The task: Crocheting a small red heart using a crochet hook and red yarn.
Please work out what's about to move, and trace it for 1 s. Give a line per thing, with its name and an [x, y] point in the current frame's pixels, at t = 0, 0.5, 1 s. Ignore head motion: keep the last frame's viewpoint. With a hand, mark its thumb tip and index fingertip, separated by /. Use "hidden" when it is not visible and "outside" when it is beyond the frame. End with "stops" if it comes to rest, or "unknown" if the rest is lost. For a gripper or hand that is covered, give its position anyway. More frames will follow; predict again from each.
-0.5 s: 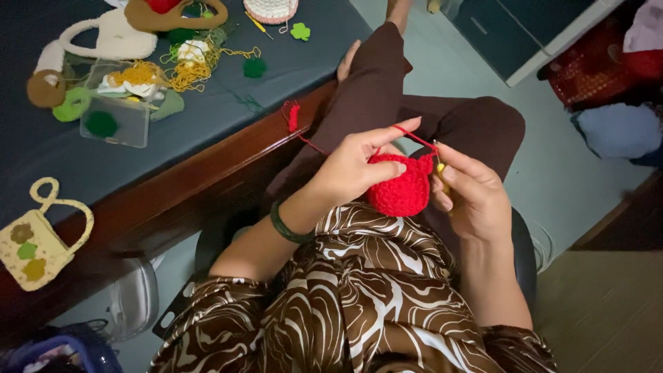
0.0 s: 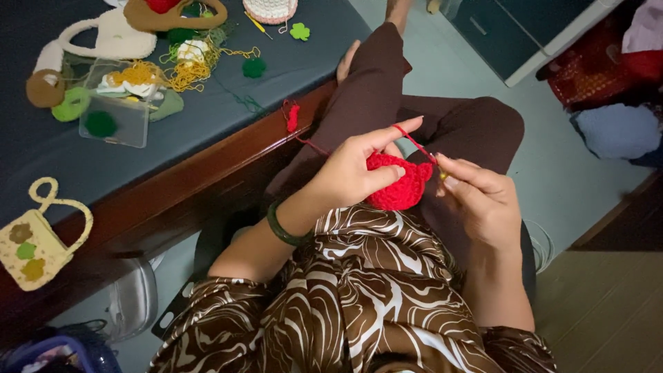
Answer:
red crocheted heart with yarn: [397, 183] [402, 178] [415, 178]
left hand: [400, 171]/[417, 123] [428, 188]/[416, 155] [404, 176]/[417, 186]
right hand: [444, 183]/[442, 160] [439, 190]/[433, 169] [448, 182]/[443, 156]

